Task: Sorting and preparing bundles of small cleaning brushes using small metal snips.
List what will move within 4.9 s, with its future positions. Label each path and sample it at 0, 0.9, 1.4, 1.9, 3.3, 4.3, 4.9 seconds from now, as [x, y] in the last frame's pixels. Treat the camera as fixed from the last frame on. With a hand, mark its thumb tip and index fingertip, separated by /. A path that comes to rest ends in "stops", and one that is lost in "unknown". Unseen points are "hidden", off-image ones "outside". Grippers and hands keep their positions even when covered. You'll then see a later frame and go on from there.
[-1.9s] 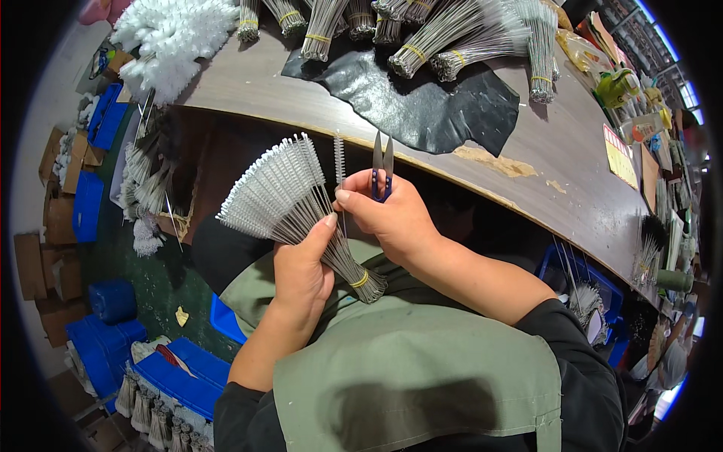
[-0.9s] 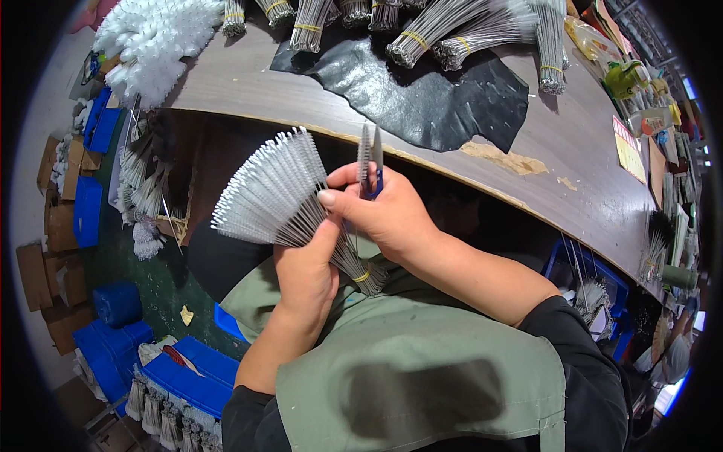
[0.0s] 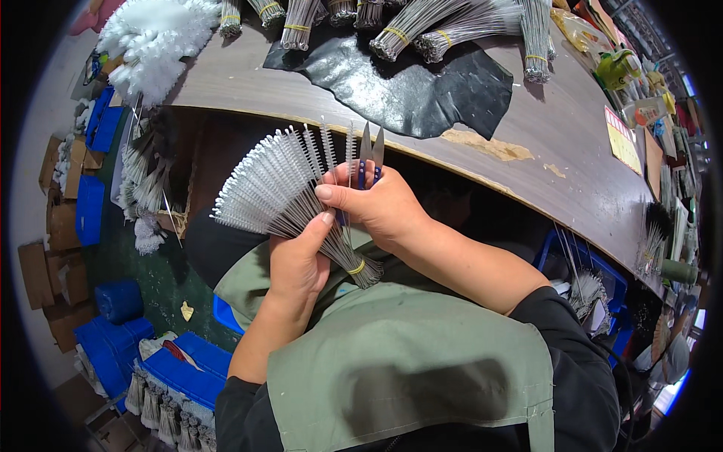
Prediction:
blue-handled metal snips: [371, 160] [370, 168] [373, 157] [372, 131] [356, 164] [378, 162] [378, 173]
left hand: [328, 216]/[326, 181] [340, 216]/[339, 190] [340, 210]/[337, 185] [333, 212]/[319, 189] [345, 217]/[333, 197] [322, 219]/[320, 204] [334, 219]/[328, 184]
right hand: [322, 189]/[327, 184] [329, 199]/[341, 191] [334, 185]/[342, 176] [386, 143]/[396, 113] [374, 171]/[400, 149] [333, 187]/[337, 180] [325, 200]/[333, 190]

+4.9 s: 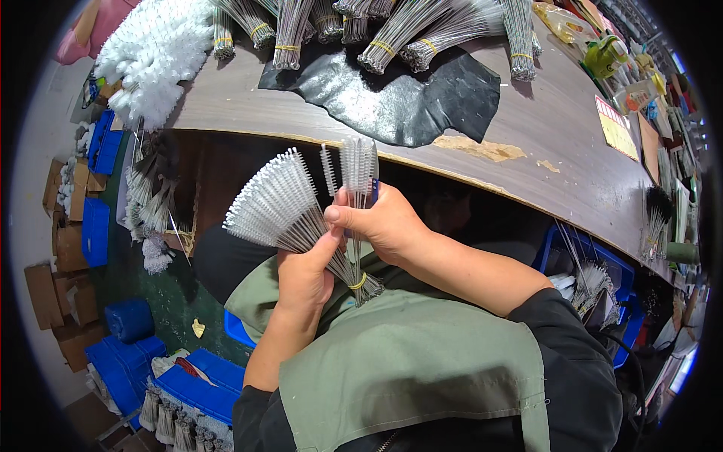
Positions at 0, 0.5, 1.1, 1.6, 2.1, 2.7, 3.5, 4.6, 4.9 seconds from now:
blue-handled metal snips: [375, 184] [370, 179] hidden hidden hidden hidden hidden [346, 210] [346, 208]
left hand: [337, 231]/[329, 198] [330, 225]/[324, 205] [330, 231]/[325, 207] [326, 228]/[323, 202] [321, 225]/[316, 200] [330, 225]/[329, 190] [325, 233]/[324, 210] stops
right hand: [326, 214]/[334, 203] [326, 204]/[328, 199] [329, 194]/[332, 194] [323, 207]/[325, 198] [327, 195]/[331, 192] [324, 203]/[333, 198] [322, 220]/[326, 207] [355, 213]/[364, 256] [358, 215]/[373, 255]

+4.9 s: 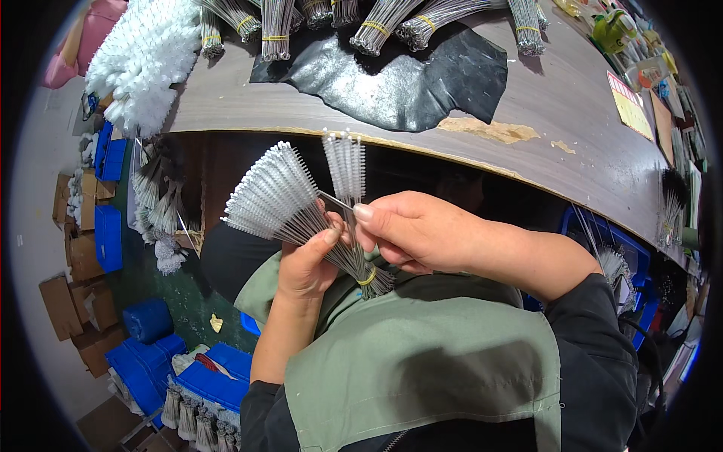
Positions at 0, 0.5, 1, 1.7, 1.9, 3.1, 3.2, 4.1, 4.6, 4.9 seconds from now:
blue-handled metal snips: [345, 205] [383, 168] [378, 162] [377, 170] [373, 166] [392, 122] [379, 119] [363, 167] [364, 183] [361, 188]
left hand: [330, 234]/[321, 202] [326, 230]/[315, 202] [315, 226]/[311, 199] [314, 224]/[318, 197] [312, 227]/[315, 197] [344, 225]/[338, 216] [346, 225]/[340, 210] [342, 230]/[326, 192] [336, 224]/[324, 206] [339, 226]/[326, 206]
right hand: [357, 211]/[376, 252] [342, 220]/[339, 197] [341, 201]/[347, 192] [335, 204]/[340, 195] [336, 200]/[342, 193] [356, 179]/[379, 134] [351, 184]/[361, 145] [331, 201]/[334, 200] [377, 188]/[374, 176] [372, 197]/[401, 208]

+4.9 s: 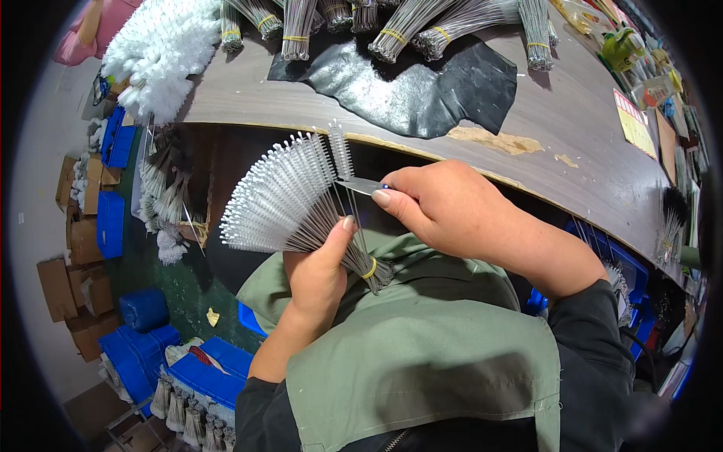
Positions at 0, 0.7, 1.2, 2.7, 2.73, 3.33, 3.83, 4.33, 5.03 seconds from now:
bundle of white-bristled wire brushes: [302, 210] [302, 207] [299, 205] [302, 191] [302, 192] [293, 198] [305, 198] [305, 202] [326, 200]
blue-handled metal snips: [373, 188] [370, 186] [366, 173] [377, 140] [375, 142] [362, 146] [359, 152] [372, 161] hidden
left hand: [347, 224]/[336, 204] [347, 222]/[336, 204] [341, 221]/[333, 205] [337, 206]/[331, 194] [337, 207]/[331, 195] [322, 213]/[321, 200] [338, 209]/[333, 187] [343, 214]/[339, 187] [378, 218]/[365, 173]
right hand: [383, 197]/[409, 210] [385, 193]/[405, 207] [382, 180]/[409, 193] [348, 169]/[349, 164] [347, 171]/[349, 167] [332, 185]/[342, 181] [328, 190]/[334, 180] [329, 196]/[333, 187] [386, 192]/[388, 182]

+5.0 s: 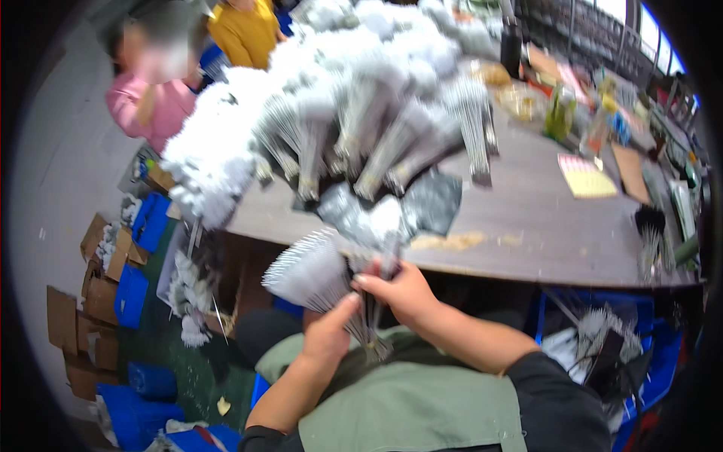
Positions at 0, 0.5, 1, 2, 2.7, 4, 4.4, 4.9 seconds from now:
bundle of white-bristled wire brushes: [328, 286] [435, 259] [340, 288] [341, 287] [327, 298] [320, 287] [330, 289] [339, 289]
blue-handled metal snips: hidden hidden [402, 260] [388, 265] hidden hidden hidden hidden
left hand: [359, 297]/[352, 271] [450, 297]/[443, 262] [358, 300]/[356, 285] [356, 294]/[355, 276] [344, 307]/[343, 291] [345, 299]/[345, 281] [352, 300]/[355, 287] [352, 309]/[362, 296]
right hand: [363, 281]/[367, 276] [472, 273]/[469, 267] [372, 278]/[370, 274] [353, 279]/[357, 273] [344, 282]/[346, 281] [346, 278]/[347, 272] [341, 283]/[347, 279] [348, 290]/[353, 284]

